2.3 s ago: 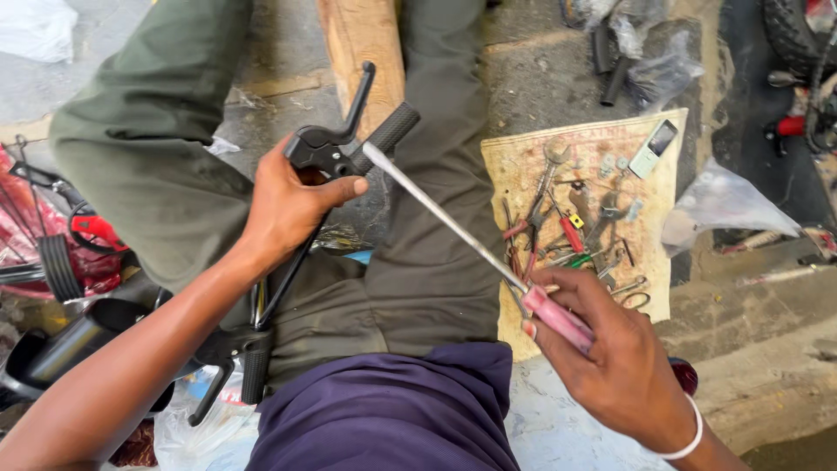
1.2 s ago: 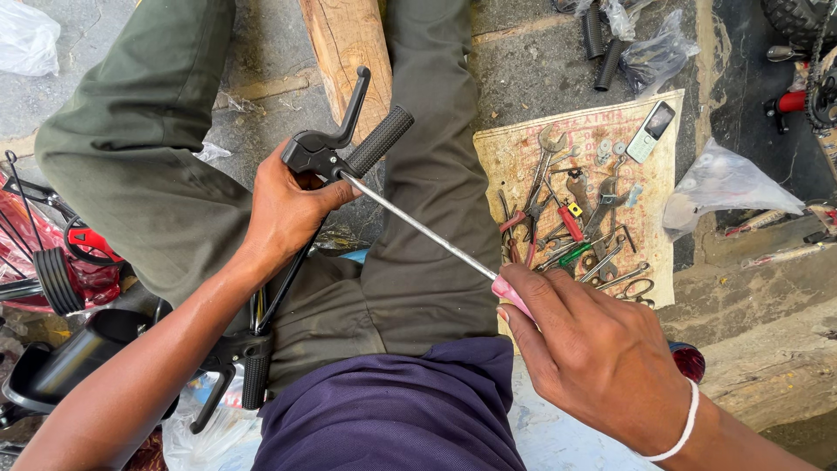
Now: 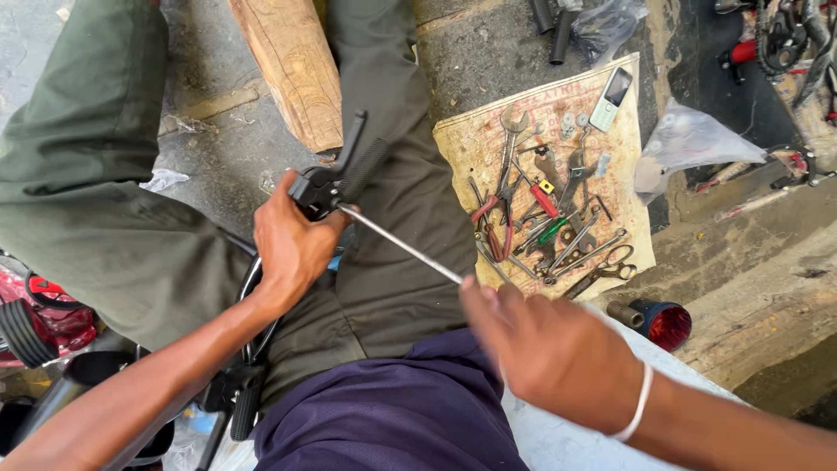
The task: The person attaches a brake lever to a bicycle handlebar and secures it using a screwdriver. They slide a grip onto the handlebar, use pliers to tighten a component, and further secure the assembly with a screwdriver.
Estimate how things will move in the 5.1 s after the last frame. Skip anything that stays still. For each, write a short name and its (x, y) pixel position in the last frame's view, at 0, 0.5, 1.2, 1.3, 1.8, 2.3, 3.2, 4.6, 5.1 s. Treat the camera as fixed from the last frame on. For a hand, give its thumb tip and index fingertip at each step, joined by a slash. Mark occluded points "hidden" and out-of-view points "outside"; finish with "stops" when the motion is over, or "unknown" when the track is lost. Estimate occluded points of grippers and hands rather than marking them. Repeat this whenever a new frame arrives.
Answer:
pink-handled screwdriver: (438, 267) (438, 286) (443, 298) (443, 299) (441, 292) (443, 293) (439, 283) stops
black handlebar with brake levers and grips: (275, 298) (269, 307) (269, 305) (271, 308) (269, 304) (267, 305) (264, 311) stops
left hand: (348, 209)/(296, 176) (343, 218)/(308, 208) (351, 214)/(310, 206) (354, 215)/(311, 198) (350, 215)/(304, 193) (346, 212)/(304, 190) (337, 228)/(306, 212) stops
right hand: (489, 323)/(479, 292) (473, 327)/(473, 296) (481, 329)/(475, 311) (475, 340)/(476, 307) (474, 340)/(474, 301) (484, 314)/(470, 297) (480, 324)/(479, 285) (470, 318)/(468, 281) (470, 318)/(467, 281)

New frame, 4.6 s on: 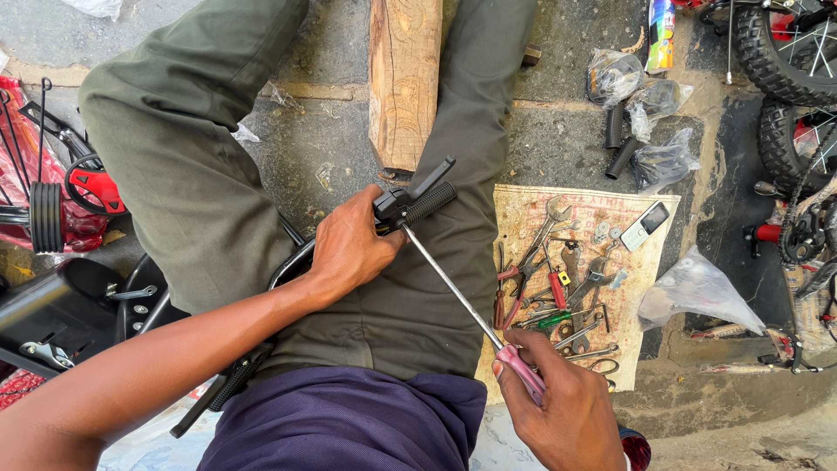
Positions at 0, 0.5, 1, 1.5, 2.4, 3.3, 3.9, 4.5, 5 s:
pink-handled screwdriver: (480, 321) (480, 320) (480, 320) (480, 321) (480, 323) (487, 329) (496, 321) (512, 332) (499, 326)
black handlebar with brake levers and grips: (303, 288) (304, 287) (304, 287) (304, 287) (304, 287) (307, 292) (312, 290) (326, 279) (321, 283)
left hand: (402, 236)/(381, 210) (406, 236)/(381, 210) (403, 235)/(380, 212) (404, 236)/(380, 211) (405, 236)/(381, 213) (409, 236)/(386, 206) (409, 240)/(395, 213) (403, 232)/(397, 200) (404, 234)/(399, 200)
right hand: (503, 366)/(510, 332) (503, 366)/(510, 331) (500, 364)/(509, 333) (499, 365)/(506, 335) (496, 366)/(506, 339) (512, 383)/(529, 360) (537, 400)/(543, 357) (545, 405)/(552, 358) (535, 389)/(532, 338)

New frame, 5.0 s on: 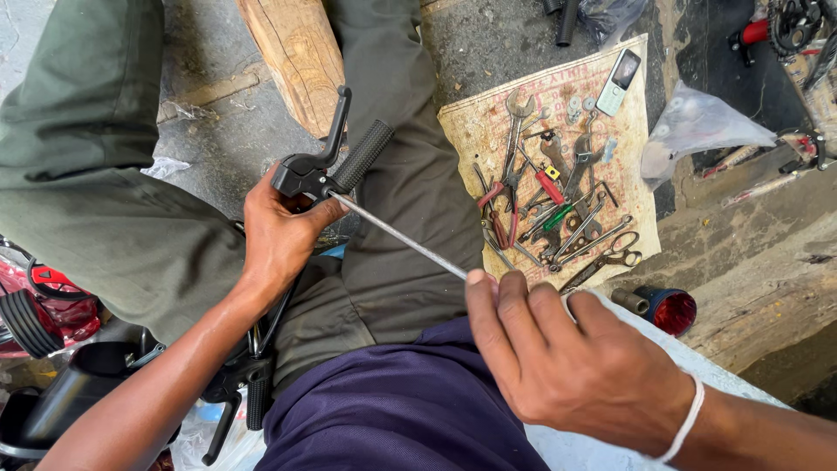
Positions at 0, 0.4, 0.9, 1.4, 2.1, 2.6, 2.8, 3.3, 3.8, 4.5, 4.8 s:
pink-handled screwdriver: (451, 267) (458, 268) (445, 276) (443, 279) (618, 162) outside outside outside outside (516, 88) (441, 232)
black handlebar with brake levers and grips: (281, 285) (277, 299) (277, 299) (275, 305) (241, 268) (272, 53) (284, 60) outside outside (324, 94) (351, 98)
left hand: (345, 204)/(326, 170) (348, 207)/(330, 181) (348, 205)/(314, 171) (349, 214)/(329, 184) (363, 155)/(339, 211) outside outside outside/(8, 67) outside/(21, 80) (259, 199)/(256, 155) (266, 205)/(255, 161)
right hand: (508, 315)/(487, 267) (502, 311)/(502, 266) (485, 328)/(482, 279) (495, 331)/(482, 288) (558, 177)/(553, 167) (483, 31)/(484, 31) (486, 26)/(486, 23) outside outside (491, 132)/(505, 141) (502, 295)/(506, 251)

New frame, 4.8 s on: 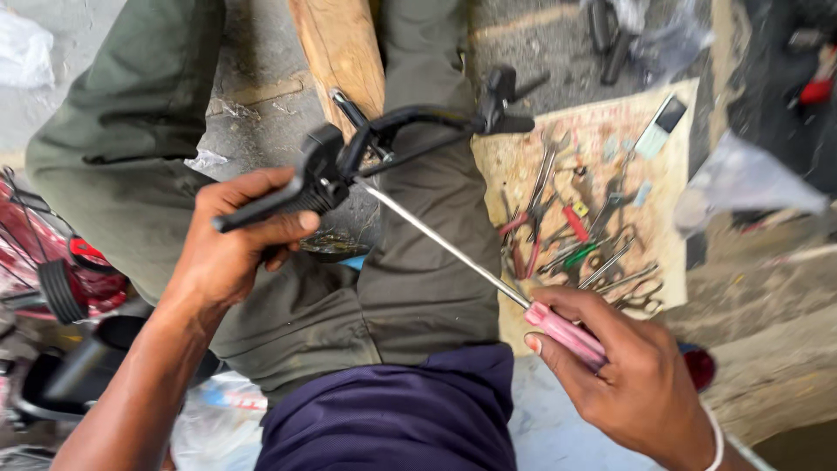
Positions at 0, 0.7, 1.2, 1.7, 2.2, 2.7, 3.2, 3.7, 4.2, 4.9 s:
pink-handled screwdriver: (477, 267) (494, 261) (481, 288) (490, 287) (486, 300) (477, 316) (481, 305) (479, 311) (485, 302) (474, 312)
black handlebar with brake levers and grips: (405, 128) (422, 135) (426, 150) (425, 150) (432, 149) (429, 145) stops
left hand: (315, 221)/(310, 179) (326, 208)/(322, 183) (344, 229)/(334, 183) (351, 228)/(344, 180) (357, 245)/(356, 189) (359, 243)/(362, 186) (361, 237)/(363, 187) (363, 237)/(366, 178) (358, 238)/(359, 192) (353, 240)/(355, 187)
right hand: (532, 338)/(541, 294) (562, 321)/(553, 278) (546, 325)/(556, 298) (541, 334)/(538, 330) (535, 353)/(552, 324) (520, 359)/(521, 341) (532, 354)/(538, 324) (518, 363)/(511, 352) (529, 342)/(526, 316) (522, 346)/(502, 330)

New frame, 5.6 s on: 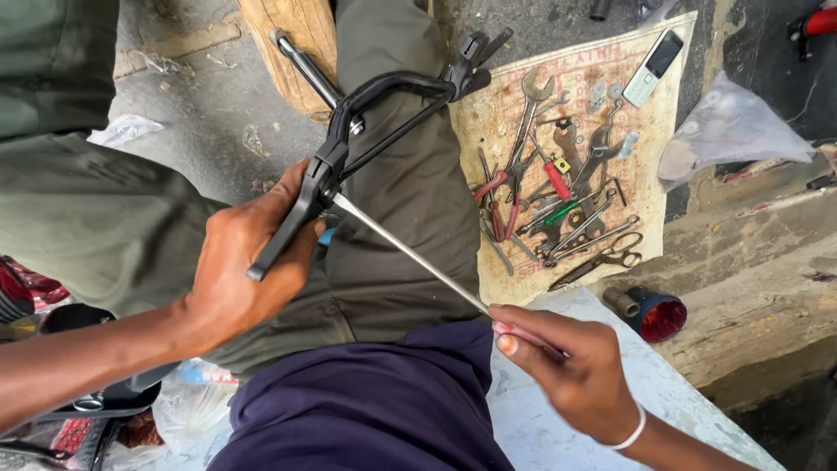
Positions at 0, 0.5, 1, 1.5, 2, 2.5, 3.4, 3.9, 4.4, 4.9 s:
pink-handled screwdriver: (454, 287) (554, 260) (502, 197) (466, 163) (518, 178) hidden hidden hidden hidden (509, 244)
black handlebar with brake levers and grips: (385, 102) (188, 98) hidden hidden hidden hidden hidden hidden hidden hidden
left hand: (314, 223)/(310, 156) (114, 220)/(104, 195) outside outside outside outside outside unknown
right hand: (503, 345)/(497, 311) (580, 277)/(562, 247) (513, 191)/(503, 189) (470, 186)/(479, 179) (469, 154)/(477, 146) (425, 181)/(424, 169) (585, 207)/(581, 205) (450, 204)/(449, 207) (522, 215)/(522, 223) (679, 114)/(680, 123)

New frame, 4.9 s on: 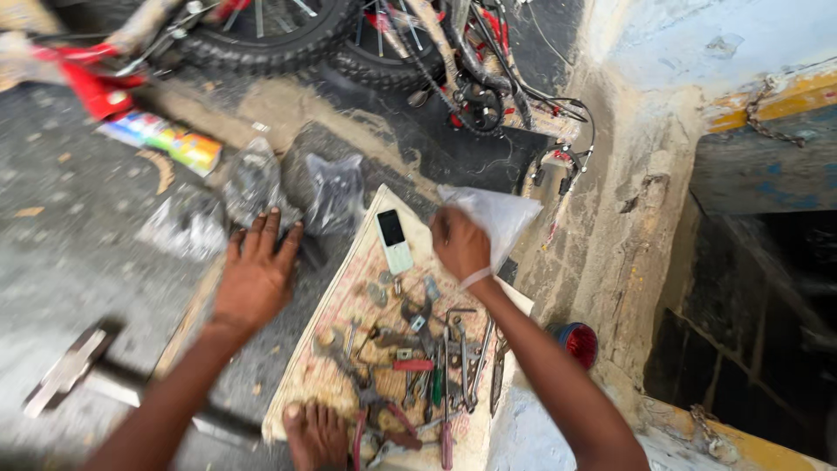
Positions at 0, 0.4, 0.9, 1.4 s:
left hand: (284, 268)/(284, 229) (286, 255)/(257, 221) (297, 273)/(264, 237) (296, 275)/(265, 239)
right hand: (436, 218)/(443, 219) (484, 51)/(497, 38) (468, 28)/(479, 31) (487, 52)/(490, 69)

